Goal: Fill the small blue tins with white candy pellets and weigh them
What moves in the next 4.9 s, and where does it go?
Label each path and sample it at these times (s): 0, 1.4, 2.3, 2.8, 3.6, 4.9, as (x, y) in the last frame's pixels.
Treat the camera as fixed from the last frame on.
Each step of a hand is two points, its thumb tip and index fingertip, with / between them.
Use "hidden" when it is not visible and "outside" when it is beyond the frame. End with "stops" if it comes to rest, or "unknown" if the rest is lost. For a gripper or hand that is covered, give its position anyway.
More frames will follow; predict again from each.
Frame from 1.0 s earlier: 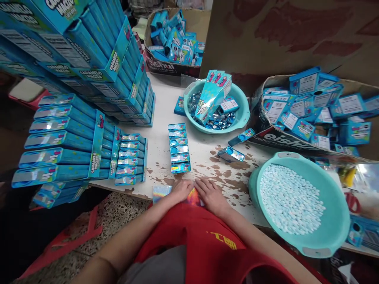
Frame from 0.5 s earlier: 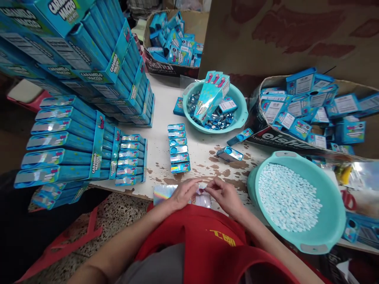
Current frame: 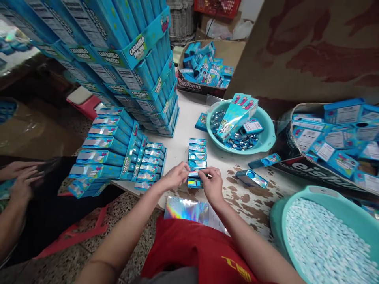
left hand: (191, 173)/(191, 173) (190, 162)/(189, 159) (187, 176)/(185, 175) (204, 202)/(202, 208) (215, 208)/(217, 207) (193, 155)/(190, 150)
right hand: (201, 171)/(201, 173) (200, 163)/(203, 163) (211, 164)/(213, 165) (209, 208)/(205, 200) (218, 206)/(220, 209) unknown

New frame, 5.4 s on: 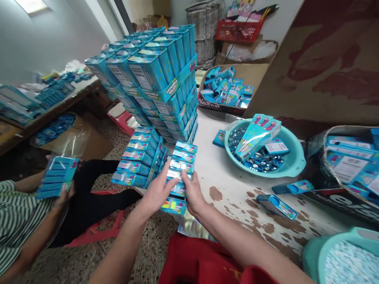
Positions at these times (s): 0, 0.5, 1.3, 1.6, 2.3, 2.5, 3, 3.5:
display tray filled with blue tins: (180, 177) (173, 165) stops
blue cardboard display tray: (255, 139) (255, 139) (255, 139) (255, 139) (263, 130) (253, 133) (290, 181) (301, 182)
blue cardboard display tray: (266, 135) (266, 135) (266, 135) (266, 135) (273, 134) (261, 135) (303, 181) (333, 206)
small blue tin: (277, 207) (277, 207) (277, 207) (290, 190) (277, 206) stops
small blue tin: (294, 188) (294, 188) (294, 188) (301, 179) (282, 196) stops
left hand: (180, 177)/(174, 159) (186, 186)/(189, 174) (301, 203)/(295, 194) (309, 201)/(317, 182) (278, 151)/(262, 131) (265, 141)/(249, 123) (314, 203)/(288, 179) (323, 186)/(303, 177)
right hand: (182, 173)/(186, 163) (182, 179)/(192, 167) (342, 280)/(321, 263) outside/(337, 271) unknown

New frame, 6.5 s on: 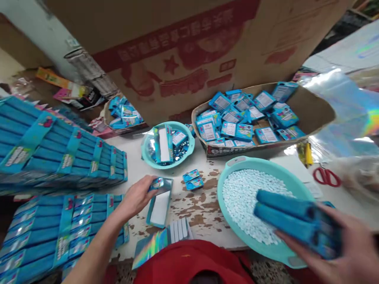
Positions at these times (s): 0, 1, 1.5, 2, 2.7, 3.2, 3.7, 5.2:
blue cardboard display tray: (160, 204) (160, 203) (163, 203) (171, 200) (166, 199) stops
small blue tin: (195, 184) (195, 184) (195, 184) (188, 195) (164, 211) stops
small blue tin: (191, 176) (191, 176) (191, 176) (186, 185) (163, 202) stops
small blue tin: (158, 184) (163, 177) stops
pair of small blue tins: (298, 223) (159, 202) (159, 191) (165, 188) stops
left hand: (158, 188)/(160, 180) (150, 198)/(149, 193) (151, 210)/(155, 207) (160, 211)/(160, 201) (156, 212)/(159, 210) (167, 160)/(166, 159) (165, 161)/(167, 161) (161, 180)/(159, 177)
right hand: (265, 228)/(285, 201) (156, 212)/(158, 191) (161, 204)/(155, 183) (184, 199)/(182, 182) (163, 216)/(159, 192) (177, 157)/(177, 153) unknown

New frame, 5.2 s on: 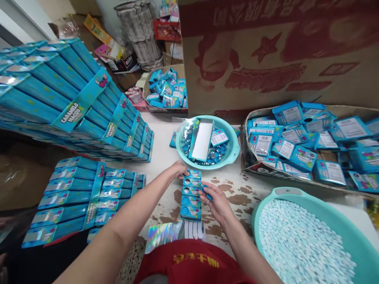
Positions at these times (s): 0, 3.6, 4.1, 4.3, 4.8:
handful of round blue caps: (207, 194) (224, 222) (202, 221) (205, 217) hidden
right hand: (201, 187)/(202, 184) (223, 207)/(214, 207) (198, 208)/(196, 209) (201, 209)/(199, 206) (194, 201)/(199, 200)

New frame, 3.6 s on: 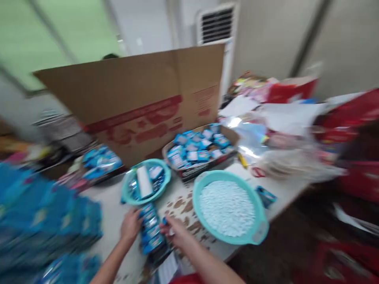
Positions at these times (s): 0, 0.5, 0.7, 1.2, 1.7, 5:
small blue tin: (266, 196) (266, 196) (266, 196) (266, 196) (266, 196) (319, 192)
handful of round blue caps: (166, 226) (156, 244) (158, 238) hidden hidden hidden
right hand: (160, 214)/(156, 222) (149, 235)/(148, 238) (153, 234)/(151, 234) (147, 234)/(152, 230) (144, 227)/(144, 223) (308, 171)/(302, 185)

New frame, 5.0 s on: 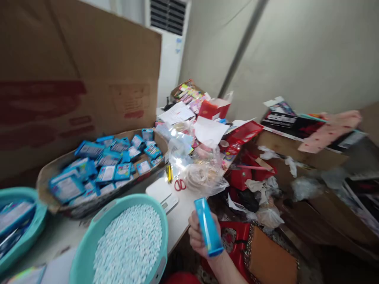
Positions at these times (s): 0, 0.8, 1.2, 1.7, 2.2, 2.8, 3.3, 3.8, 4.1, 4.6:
small blue tin: (208, 227) (225, 188) (204, 193) outside hidden outside (182, 216) (179, 222) (168, 223) hidden
handful of round blue caps: hidden hidden (217, 185) (156, 224) outside hidden hidden hidden hidden hidden
right hand: (202, 210)/(196, 226) (228, 189)/(219, 187) (217, 173)/(210, 177) (150, 220)/(153, 213) outside (107, 276)/(116, 251) (183, 217)/(186, 209) (174, 222)/(182, 203) (171, 219)/(180, 212) unknown

